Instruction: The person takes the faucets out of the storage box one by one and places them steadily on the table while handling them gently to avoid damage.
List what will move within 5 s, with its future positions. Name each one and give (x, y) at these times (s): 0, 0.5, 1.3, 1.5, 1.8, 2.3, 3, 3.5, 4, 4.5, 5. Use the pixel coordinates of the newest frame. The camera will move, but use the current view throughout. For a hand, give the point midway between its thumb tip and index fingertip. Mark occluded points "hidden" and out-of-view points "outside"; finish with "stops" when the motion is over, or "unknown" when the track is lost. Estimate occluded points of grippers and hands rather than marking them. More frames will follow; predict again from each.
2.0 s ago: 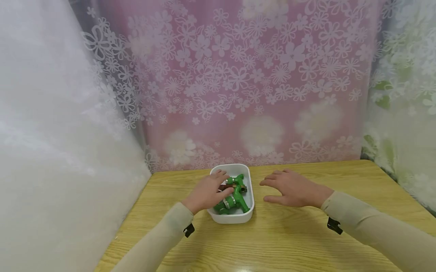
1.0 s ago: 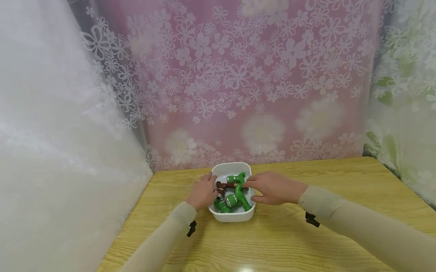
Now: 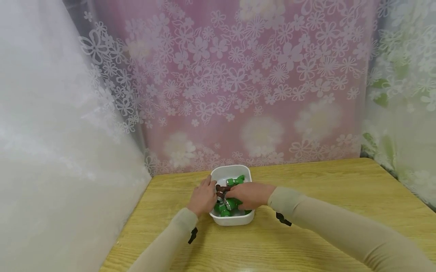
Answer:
green faucet: (234, 203) (233, 195) (267, 180) (270, 184) (270, 188) (267, 189) (265, 188) (261, 186) (260, 186) (265, 183) (265, 183)
right hand: (237, 205) (233, 193) (266, 179) (269, 183) (271, 186) (270, 188) (266, 187) (262, 186) (260, 184) (262, 180) (252, 174)

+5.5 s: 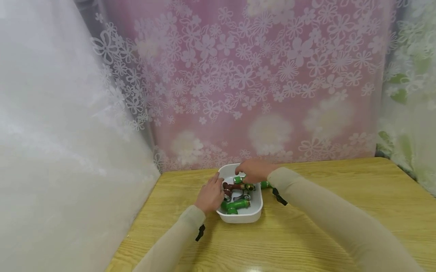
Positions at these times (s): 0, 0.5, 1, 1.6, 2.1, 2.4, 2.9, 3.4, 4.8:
brown faucet: (232, 187) (232, 187) (230, 186) (229, 191) (230, 191) (233, 187) (245, 174) (264, 168) (289, 179)
right hand: (243, 178) (234, 184) (234, 189) (236, 193) (238, 194) (240, 188) (248, 177) (265, 172) (291, 181)

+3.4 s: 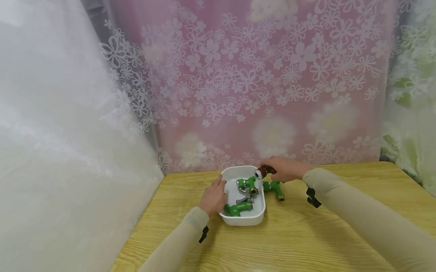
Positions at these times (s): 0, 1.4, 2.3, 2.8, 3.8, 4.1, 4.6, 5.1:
brown faucet: (266, 171) (292, 182) stops
right hand: (268, 174) (294, 184) (292, 183) (291, 184) (290, 181) (285, 177) (262, 170) (246, 173)

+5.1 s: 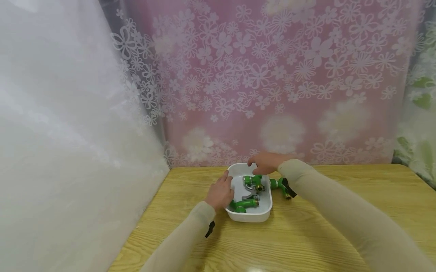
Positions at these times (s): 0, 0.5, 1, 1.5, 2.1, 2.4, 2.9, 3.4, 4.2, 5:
green faucet: (255, 181) (255, 181) (254, 183) (253, 183) (254, 182) (253, 180) (253, 177) (259, 177) (279, 174) (304, 175)
right hand: (254, 170) (248, 175) (248, 177) (252, 179) (253, 179) (253, 178) (252, 176) (257, 176) (277, 173) (302, 173)

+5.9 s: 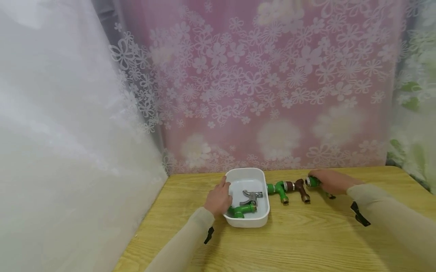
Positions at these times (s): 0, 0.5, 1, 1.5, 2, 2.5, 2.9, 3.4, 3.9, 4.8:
right hand: (317, 181) (317, 182) (315, 182) (313, 182) (313, 182) (312, 181) (307, 181) (284, 185) (257, 188) (249, 195)

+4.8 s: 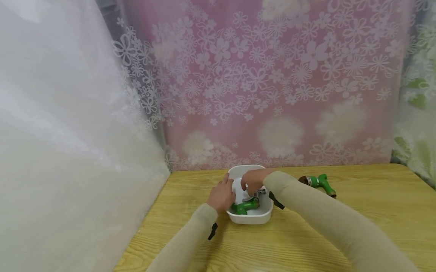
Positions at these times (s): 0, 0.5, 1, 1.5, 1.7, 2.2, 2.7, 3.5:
silver metal faucet: (256, 192) (256, 194) (255, 195) (254, 195) (253, 193) (248, 189) (253, 182) (291, 173)
right hand: (251, 193) (254, 197) (255, 196) (254, 195) (253, 194) (250, 190) (257, 184) (299, 175)

